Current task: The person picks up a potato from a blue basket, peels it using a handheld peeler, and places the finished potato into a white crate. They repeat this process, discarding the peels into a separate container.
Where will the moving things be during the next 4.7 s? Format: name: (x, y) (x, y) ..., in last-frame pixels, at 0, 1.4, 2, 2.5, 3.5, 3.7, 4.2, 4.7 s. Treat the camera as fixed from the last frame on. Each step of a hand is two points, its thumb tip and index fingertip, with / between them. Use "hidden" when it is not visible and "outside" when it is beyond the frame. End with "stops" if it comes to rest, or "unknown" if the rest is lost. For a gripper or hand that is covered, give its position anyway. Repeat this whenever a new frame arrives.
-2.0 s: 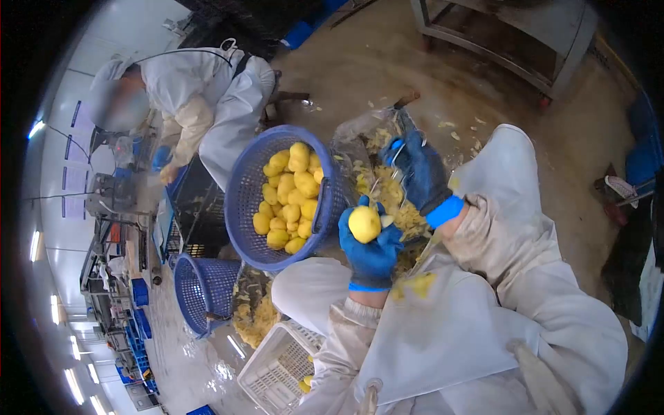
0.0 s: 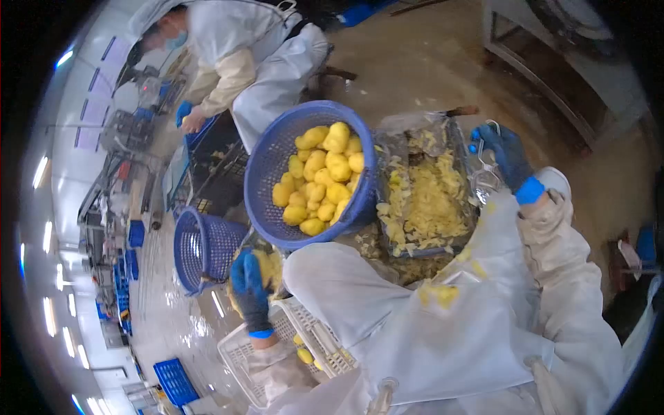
metal handheld peeler: (485, 166) (475, 161) (463, 141) (466, 169) (435, 219) (477, 155) (441, 201) (432, 208)
large long yellow potato: hidden (323, 175) (408, 233) (415, 232) (430, 241) (417, 239) (411, 222) (412, 219)
left hand: (263, 271)/(255, 258) (303, 169)/(339, 156) (380, 212)/(426, 209) (387, 217)/(424, 207) (405, 224)/(430, 213) (393, 221)/(425, 214) (398, 212)/(406, 203) (402, 213)/(409, 201)
right hand: (484, 127)/(476, 134) (471, 129)/(459, 128) (465, 118)/(453, 122) (471, 136)/(458, 142) (447, 160)/(437, 170) (477, 129)/(464, 138) (461, 165)/(446, 173) (459, 162)/(441, 170)

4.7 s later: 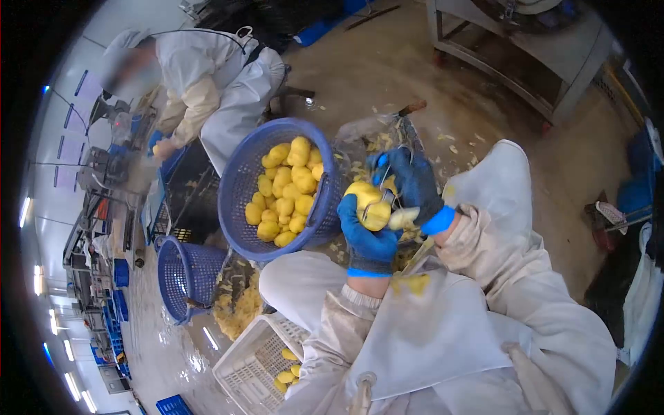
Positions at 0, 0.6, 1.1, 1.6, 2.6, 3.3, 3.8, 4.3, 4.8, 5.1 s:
metal handheld peeler: (383, 191) (415, 136) (401, 169) (409, 149) (400, 160) (390, 204) (396, 159) (393, 175) (410, 147) (412, 161)
large long yellow potato: (367, 205) (387, 219) (385, 216) (381, 223) (385, 223) (385, 212) (380, 217) (394, 218) (384, 213) (381, 213)
left hand: (356, 200)/(363, 190) (363, 201)/(395, 196) (358, 202)/(388, 192) (359, 205)/(392, 199) (361, 202)/(389, 192) (357, 191)/(376, 183) (357, 197)/(383, 191) (377, 206)/(399, 195) (399, 229)/(380, 188) (368, 200)/(382, 186)
right hand: (400, 144)/(386, 157) (411, 121)/(401, 127) (420, 129)/(406, 137) (416, 127)/(404, 136) (407, 131)/(397, 137) (403, 149)/(391, 160) (397, 130)/(386, 138) (396, 129)/(386, 141) (418, 115)/(405, 125) (423, 125)/(407, 135)

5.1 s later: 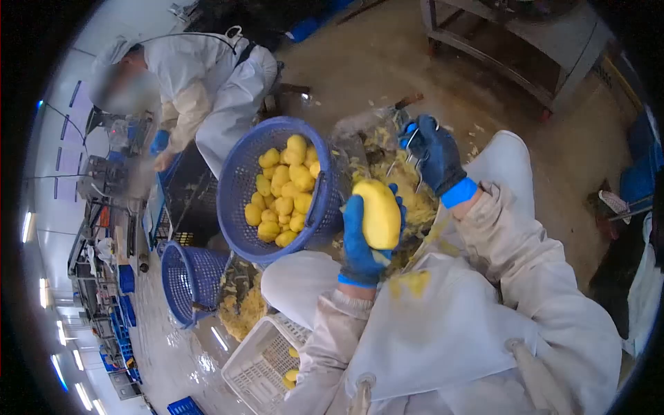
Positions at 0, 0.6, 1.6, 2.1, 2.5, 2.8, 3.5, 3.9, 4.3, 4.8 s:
metal handheld peeler: (409, 158) (393, 206) (402, 159) (390, 162) (388, 147) (395, 144) (399, 165) (385, 175) (394, 162) (392, 160)
large long yellow potato: (379, 214) (383, 211) (374, 207) (394, 214) (386, 219) (385, 223) (384, 211) (379, 210) (377, 217) (374, 214)
left hand: (364, 201)/(379, 185) (356, 191)/(382, 181) (347, 193)/(371, 180) (365, 194)/(393, 185) (356, 195)/(390, 189) (363, 206)/(382, 191) (404, 222)/(355, 179) (395, 220)/(355, 175) (394, 224)/(358, 182) (395, 228)/(347, 177)
right hand: (419, 120)/(403, 131) (399, 147)/(387, 159) (403, 134)/(393, 147) (380, 123)/(378, 135) (384, 111)/(376, 123) (391, 110)/(385, 121) (401, 126)/(391, 137) (394, 132)/(388, 137) (401, 133)/(393, 142) (402, 125)/(387, 133)

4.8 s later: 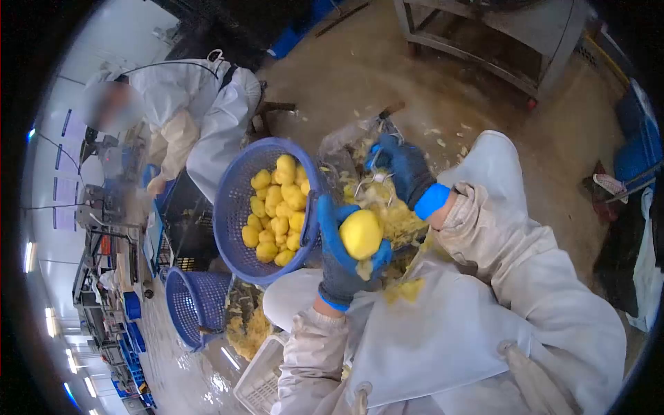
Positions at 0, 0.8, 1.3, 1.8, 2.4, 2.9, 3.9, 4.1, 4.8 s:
metal handheld peeler: (376, 176) (390, 162) (389, 163) (370, 208) (375, 181) (369, 201) (405, 151) (420, 152) (400, 151)
large long yellow potato: (361, 233) (364, 237) (367, 235) (368, 229) (366, 229) (361, 239) (264, 266) (238, 336) hidden
left hand: (384, 244)/(330, 201) (368, 236)/(350, 202) (345, 221)/(366, 204) (360, 225)/(368, 204) (339, 222)/(351, 202) (332, 235)/(365, 212) (271, 275)/(236, 252) (242, 335)/(218, 325) (306, 230)/(301, 208)
right hand: (383, 139)/(368, 149) (389, 132)/(375, 145) (390, 139)/(381, 149) (381, 151)/(371, 167) (384, 140)/(374, 151) (377, 149)/(365, 161) (405, 108)/(398, 122) (413, 112)/(408, 123) (391, 118)/(388, 131)

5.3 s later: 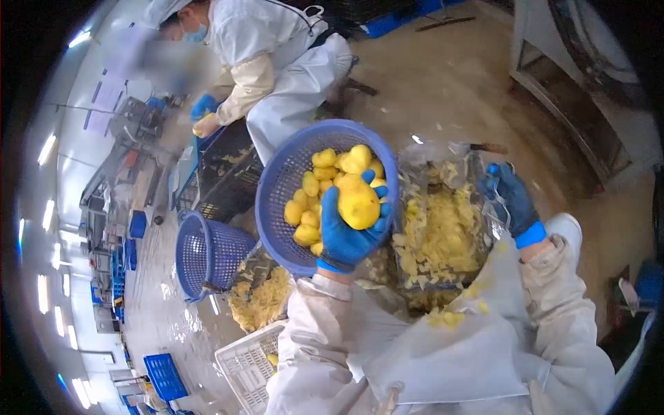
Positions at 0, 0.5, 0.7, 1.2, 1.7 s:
metal handheld peeler: (495, 199) (470, 209) (478, 238) (462, 263) (455, 278)
oval yellow potato: (358, 202) (443, 288) (437, 280) (441, 277) (447, 283)
left hand: (332, 188)/(372, 177) (423, 262)/(458, 260) (417, 259)/(451, 256) (418, 259)/(450, 254) (428, 263)/(453, 260)
right hand: (494, 179)/(488, 171) (482, 180)/(473, 180) (497, 199)/(486, 201) (482, 221)/(470, 226) (471, 228)/(460, 236)

